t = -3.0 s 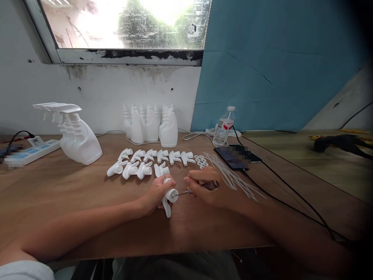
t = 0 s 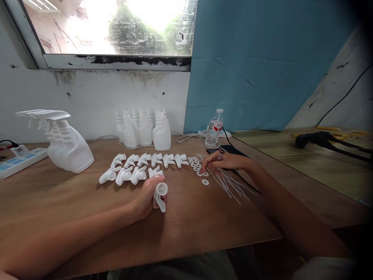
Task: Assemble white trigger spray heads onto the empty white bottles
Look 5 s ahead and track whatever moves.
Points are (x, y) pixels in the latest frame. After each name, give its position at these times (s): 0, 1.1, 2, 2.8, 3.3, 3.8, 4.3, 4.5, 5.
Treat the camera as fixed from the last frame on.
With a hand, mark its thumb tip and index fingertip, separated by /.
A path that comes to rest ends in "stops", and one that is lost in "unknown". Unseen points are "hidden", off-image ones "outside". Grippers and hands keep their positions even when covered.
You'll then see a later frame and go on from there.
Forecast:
clear-handled screwdriver: (218, 159) (214, 159) (217, 156) (215, 158) (208, 165) (196, 146) (171, 101) (184, 95) (206, 107)
white trigger spray head: (160, 194) (180, 203) (182, 191) (171, 175) stops
white trigger spray head: (56, 117) (56, 117) (56, 117) (56, 117) (57, 116) (61, 88) (132, 84) (148, 74) (189, 73)
white plastic bottle: (76, 152) (76, 152) (76, 152) (76, 152) (77, 152) (77, 140) (139, 144) (142, 141) (146, 133)
left hand: (166, 177)/(162, 185) (179, 211)/(181, 197) (180, 203)/(187, 192) (143, 132)/(143, 125) (62, 116)/(49, 111) (66, 96)/(55, 77) (126, 93)/(121, 64) (141, 111)/(126, 57) (146, 120)/(146, 122)
right hand: (208, 168)/(205, 175) (198, 163)/(197, 168) (197, 163)/(197, 169) (200, 163)/(197, 168) (198, 163)/(194, 163) unknown

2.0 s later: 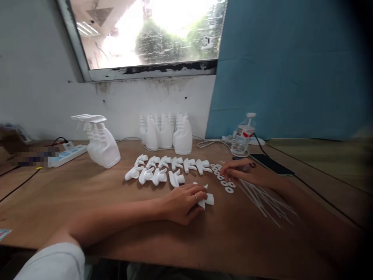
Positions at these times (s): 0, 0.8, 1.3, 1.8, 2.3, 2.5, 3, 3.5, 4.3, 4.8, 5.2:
clear-handled screwdriver: (245, 166) (243, 167) (233, 174) (222, 152) (200, 107) (215, 101) (238, 113) (236, 119) (227, 126) (325, 91) outside
white trigger spray head: (203, 198) (191, 181) stops
white trigger spray head: (95, 121) (95, 121) (95, 119) (102, 97) (167, 93) (182, 84) (223, 81) (212, 96) (212, 130) (291, 90) (330, 77)
white plastic bottle: (107, 150) (107, 150) (106, 150) (109, 140) (166, 147) (170, 145) (171, 138) (161, 143) (154, 151) (161, 137) (164, 138)
thin white dip tube: hidden hidden hidden hidden hidden hidden hidden hidden hidden (222, 93) (234, 82)
left hand: (200, 211)/(208, 201) (166, 136)/(166, 129) (99, 120)/(90, 115) (105, 103)/(99, 89) (162, 102)/(159, 77) (171, 117)/(161, 70) (171, 125)/(169, 126) (163, 131)/(163, 132) (157, 139)/(156, 143) (162, 132)/(159, 131) (164, 134)/(160, 133)
right hand: (220, 171)/(220, 177) (224, 171)/(220, 176) (222, 171)/(216, 170) unknown

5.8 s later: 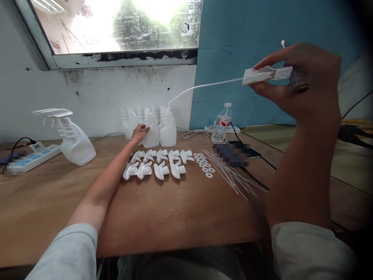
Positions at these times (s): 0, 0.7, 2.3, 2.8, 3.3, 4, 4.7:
clear-handled screwdriver: (296, 78) (249, 108) (240, 150) (219, 145) (196, 176) (195, 182) (190, 174)
white trigger spray head: (265, 75) (219, 109) (165, 187) (162, 180) stops
thin white dip tube: (204, 86) (176, 92) hidden hidden hidden hidden hidden
left hand: (149, 128)/(146, 127) (166, 133)/(169, 131) (173, 189)/(175, 183) (162, 170)/(166, 177) (168, 180)/(167, 178) (169, 180)/(167, 179) (166, 177)/(165, 176)
right hand: (250, 85)/(254, 69) (207, 111)/(225, 111) (227, 149)/(224, 150) (200, 140)/(197, 149) (178, 181)/(187, 182) (178, 185)/(186, 188) (177, 174)/(186, 178)

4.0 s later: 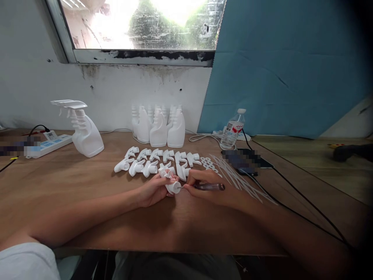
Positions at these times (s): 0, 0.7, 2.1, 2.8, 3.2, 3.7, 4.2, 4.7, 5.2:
clear-handled screwdriver: (204, 187) (199, 178) (204, 204) (227, 197) (241, 196) (241, 194) (207, 212) (218, 181) (210, 181)
white trigger spray head: (171, 184) (170, 183) (171, 183) (172, 184) (175, 181) (180, 186) (185, 195) (204, 175) (197, 176)
white ring gasket: hidden hidden hidden (200, 180) (225, 184) (223, 182) hidden hidden hidden
left hand: (176, 182)/(174, 180) (173, 177)/(172, 176) (173, 175)/(173, 178) (177, 178)/(176, 180) (178, 192)/(180, 180) (184, 195)/(184, 183) (189, 204)/(193, 195) (187, 202)/(192, 197) (188, 200)/(190, 201)
right hand: (186, 187)/(194, 192) (186, 176)/(194, 181) (188, 196)/(178, 191) (209, 182)/(204, 182) (230, 184)/(227, 187) (231, 185)/(222, 182) (191, 208)/(187, 199) (209, 177)/(207, 174) (203, 179)/(200, 175)

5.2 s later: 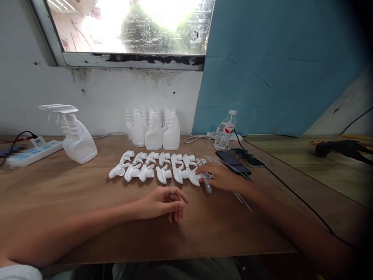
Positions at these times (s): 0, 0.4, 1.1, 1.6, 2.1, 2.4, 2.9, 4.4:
clear-handled screwdriver: (207, 182) (212, 177) (220, 177) (227, 159) (217, 168) (218, 182) (269, 149) (235, 219)
white trigger spray head: (65, 110) (65, 110) (68, 110) (181, 143) (209, 183) (205, 168) (253, 139) (194, 221)
white plastic bottle: (80, 145) (80, 145) (84, 143) (134, 143) (154, 159) (158, 170) (125, 125) (137, 135)
thin white dip tube: hidden hidden hidden hidden hidden hidden (204, 126) (239, 255)
left hand: (187, 203)/(188, 204) (91, 131)/(85, 128) (87, 145)/(75, 145) (132, 157)/(134, 145) (148, 173)/(161, 170) (149, 174)/(156, 158) (119, 126)/(118, 119) (198, 246)/(193, 189)
right hand: (200, 180)/(197, 176) (204, 172)/(199, 168) (209, 167)/(208, 169) (213, 153)/(205, 154) (196, 170)/(196, 174) (200, 178)/(195, 178) (242, 144)/(249, 144) (213, 200)/(212, 197)

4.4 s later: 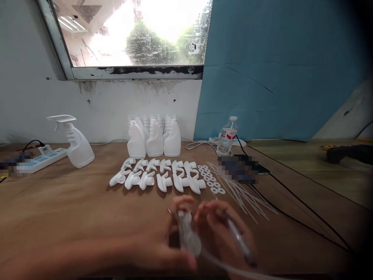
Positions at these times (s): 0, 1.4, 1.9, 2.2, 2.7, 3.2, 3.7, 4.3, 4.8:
clear-handled screwdriver: (234, 231) (241, 248) (280, 199) (261, 193) (229, 160) (230, 163) (214, 190) (198, 228) (197, 210)
white trigger spray head: (188, 233) (179, 239) (177, 227) (174, 217) (166, 216) (166, 219) (165, 215) stops
thin white dip tube: (239, 271) (266, 241) (264, 181) hidden hidden hidden hidden hidden hidden
left hand: (195, 261)/(192, 198) (200, 274)/(184, 257) (188, 245)/(181, 232) (175, 231)/(181, 224) (170, 227)/(174, 226) (170, 229)/(172, 228) (169, 224)/(175, 223) (172, 220)/(177, 217) (169, 224)/(181, 218)
right hand: (212, 210)/(210, 207) (218, 241)/(208, 250) (265, 192)/(266, 192) (249, 183)/(249, 177) (220, 165)/(222, 168) (220, 164)/(221, 167) (204, 185)/(205, 193) (185, 223)/(195, 234) (183, 206)/(199, 214)

